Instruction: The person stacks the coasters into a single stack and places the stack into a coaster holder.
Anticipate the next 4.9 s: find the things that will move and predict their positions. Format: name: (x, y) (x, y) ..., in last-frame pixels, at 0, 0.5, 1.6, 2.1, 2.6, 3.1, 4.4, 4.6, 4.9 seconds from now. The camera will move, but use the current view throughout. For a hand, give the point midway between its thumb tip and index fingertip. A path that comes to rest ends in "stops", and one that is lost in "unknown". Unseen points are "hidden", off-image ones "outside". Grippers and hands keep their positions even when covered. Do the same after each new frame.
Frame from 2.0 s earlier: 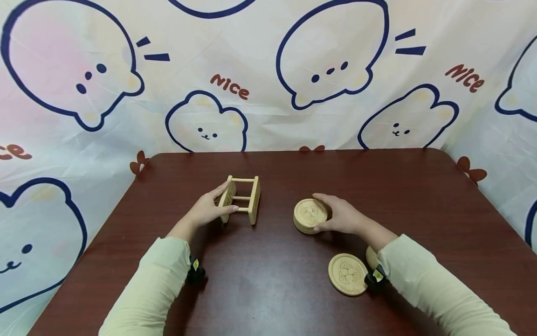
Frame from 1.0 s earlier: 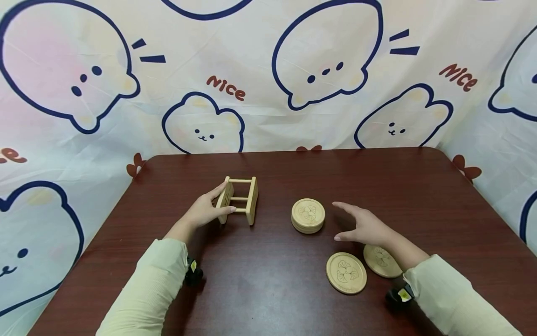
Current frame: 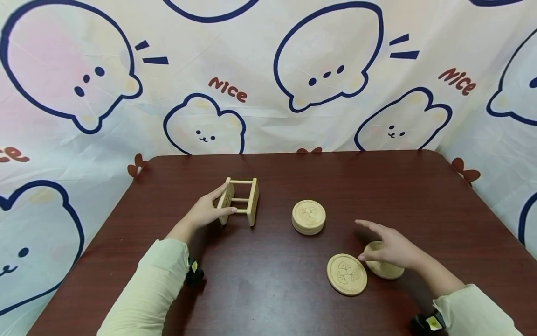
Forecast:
round wooden coaster: (384, 263) (384, 263) (381, 259) (381, 258) (380, 251) (364, 237) (335, 214) (330, 213) (323, 211)
right hand: (351, 239) (363, 246) (373, 260) (373, 259) (370, 251) (354, 236) (328, 214) (323, 213) (316, 211)

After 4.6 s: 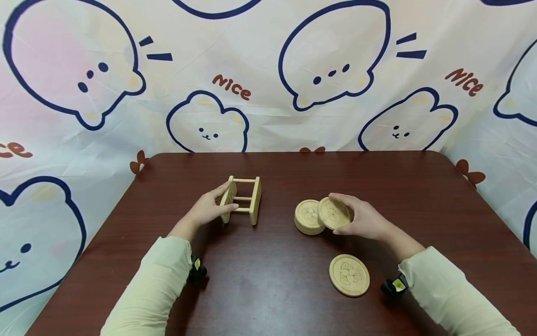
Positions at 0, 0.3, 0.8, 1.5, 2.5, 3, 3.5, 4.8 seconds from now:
round wooden coaster: (335, 214) (328, 211) (318, 211) (312, 212) stops
right hand: (326, 213) (319, 211) (310, 210) (305, 211) (305, 209) (314, 213) (326, 222) (337, 258)

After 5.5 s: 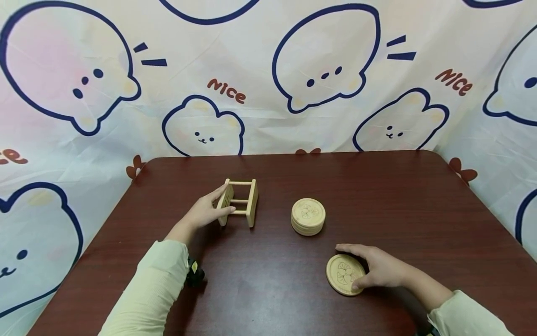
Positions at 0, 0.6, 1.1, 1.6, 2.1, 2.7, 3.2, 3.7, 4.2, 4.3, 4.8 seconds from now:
round wooden coaster: (346, 274) (346, 275) (346, 275) (346, 270) (342, 257) (338, 239) (328, 224) (318, 210) (312, 208) stops
right hand: (338, 266) (338, 274) (339, 275) (339, 270) (336, 257) (332, 240) (321, 224) (310, 211) (305, 208) (304, 209) (301, 210)

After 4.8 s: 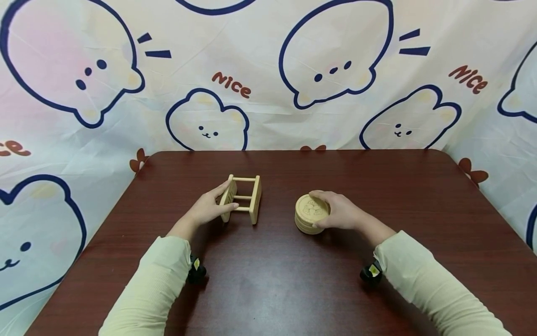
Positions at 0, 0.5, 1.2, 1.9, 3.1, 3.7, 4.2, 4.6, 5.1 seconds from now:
left hand: (229, 191) (229, 191) (236, 184) (275, 194) (297, 201) (301, 200) (302, 199) (300, 200) (297, 200)
right hand: (306, 209) (306, 209) (313, 202) (317, 204) (318, 208) (318, 209) (319, 212) stops

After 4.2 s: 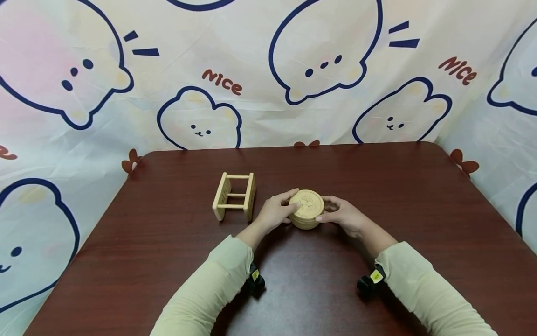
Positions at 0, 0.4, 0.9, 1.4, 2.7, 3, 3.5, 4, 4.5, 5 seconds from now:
stack of wooden coasters: (306, 209) (305, 209) (303, 209) (301, 207) (297, 201) (290, 192) (270, 183) (250, 179) (243, 176) (237, 178)
left hand: (295, 196) (294, 196) (290, 196) (285, 196) (280, 190) (273, 182) (253, 176) (235, 173) (229, 169) (224, 171)
right hand: (312, 208) (312, 209) (308, 209) (304, 207) (298, 200) (291, 190) (268, 180) (249, 175) (239, 172) (232, 174)

